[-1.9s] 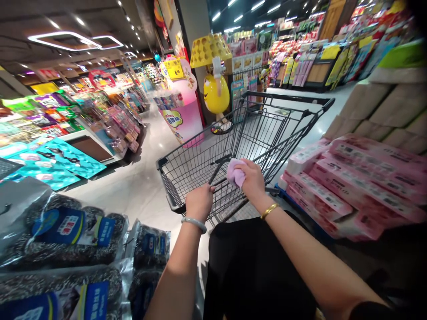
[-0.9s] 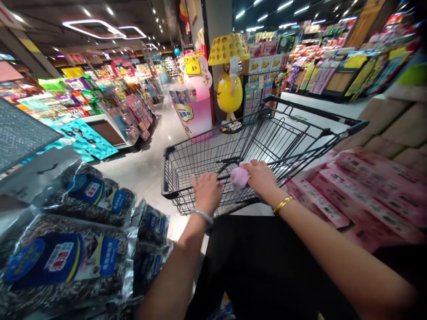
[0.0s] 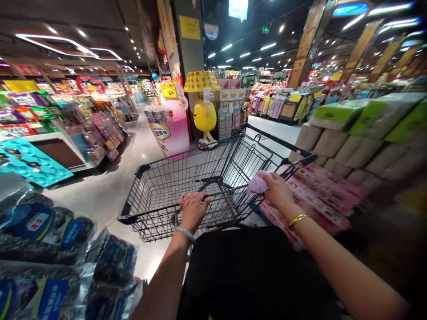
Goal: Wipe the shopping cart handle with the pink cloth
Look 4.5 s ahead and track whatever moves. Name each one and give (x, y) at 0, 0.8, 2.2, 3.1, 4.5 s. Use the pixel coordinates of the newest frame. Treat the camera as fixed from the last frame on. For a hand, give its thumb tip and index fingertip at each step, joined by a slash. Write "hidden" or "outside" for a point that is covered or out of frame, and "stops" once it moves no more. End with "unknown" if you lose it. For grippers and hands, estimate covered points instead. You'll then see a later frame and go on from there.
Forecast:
black wire shopping cart: (210, 182) (214, 186) (218, 182) (215, 183) (227, 172)
pink cloth: (258, 183) (258, 196) (280, 209) (294, 216) (257, 232)
left hand: (208, 197)/(208, 198) (247, 198)/(247, 193) (226, 204)/(223, 205) (266, 210)/(261, 208) (235, 230)/(230, 251)
right hand: (270, 187)/(260, 175) (274, 206)/(262, 193) (288, 214)/(277, 203) (310, 215)/(300, 206) (266, 201)/(253, 201)

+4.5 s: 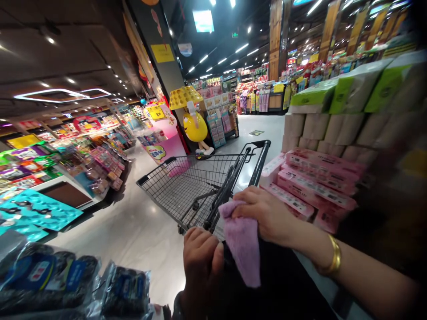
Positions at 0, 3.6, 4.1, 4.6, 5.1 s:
black wire shopping cart: (204, 185) hidden hidden (205, 223) (223, 222)
pink cloth: (242, 238) hidden hidden (264, 240) (258, 259)

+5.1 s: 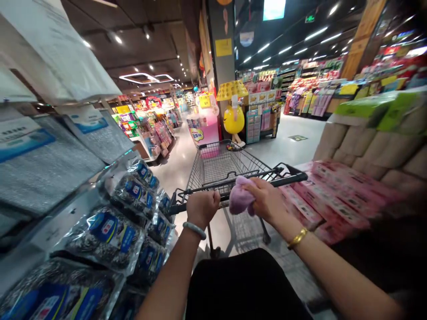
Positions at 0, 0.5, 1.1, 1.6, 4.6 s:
black wire shopping cart: (228, 173) (233, 189) (237, 217) (244, 223) (238, 214)
pink cloth: (241, 196) (268, 224) (290, 294) (352, 315) (328, 273)
left hand: (217, 191)/(213, 202) (209, 213)/(205, 224) (212, 258)/(207, 276) (213, 279)/(209, 302) (208, 251)/(207, 259)
right hand: (260, 192)/(249, 185) (281, 219)/(267, 209) (304, 280)/(289, 267) (341, 305)/(327, 289) (333, 268)/(324, 253)

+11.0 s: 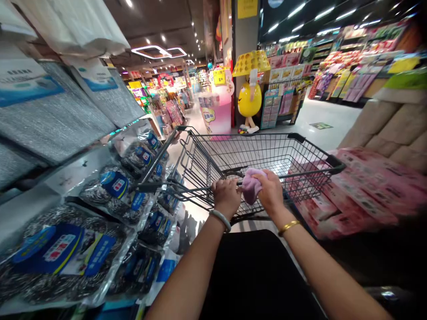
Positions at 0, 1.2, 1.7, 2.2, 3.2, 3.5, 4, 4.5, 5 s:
black wire shopping cart: (240, 169) (246, 175) (245, 171) (250, 175) (250, 173) (255, 170) (260, 171) (265, 166) (263, 166)
pink cloth: (252, 185) (263, 189) (251, 195) (268, 200) (290, 198) (297, 197) (301, 198) (284, 195) (257, 193)
left hand: (240, 185)/(236, 182) (224, 183)/(224, 189) (231, 187)/(228, 192) (236, 189)/(236, 193) (243, 186)/(243, 191) (237, 183)/(240, 188) (235, 174)/(236, 179) (261, 182)/(262, 187) (250, 180)/(255, 176)
right hand: (254, 184)/(248, 178) (272, 191)/(261, 180) (266, 195)/(254, 184) (278, 197)/(265, 186) unknown

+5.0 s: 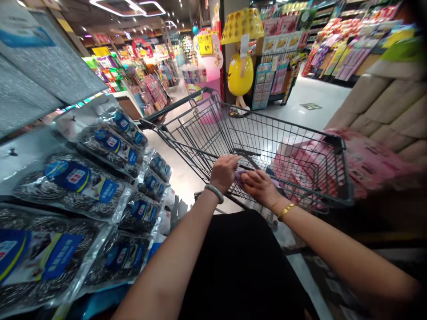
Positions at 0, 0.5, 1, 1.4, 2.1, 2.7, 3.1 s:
black wire shopping cart: (250, 149) (235, 150) (232, 151) (237, 153) (249, 146) stops
pink cloth: (243, 178) (227, 176) (236, 181) (241, 185) (270, 190) (294, 198) (302, 213)
left hand: (236, 164)/(242, 160) (216, 155)/(220, 157) (215, 154)/(217, 159) (234, 161)/(235, 160) (263, 172)/(266, 170) (297, 180)/(295, 180) (291, 178)/(287, 181)
right hand: (246, 185)/(243, 186) (213, 180)/(212, 181) unknown

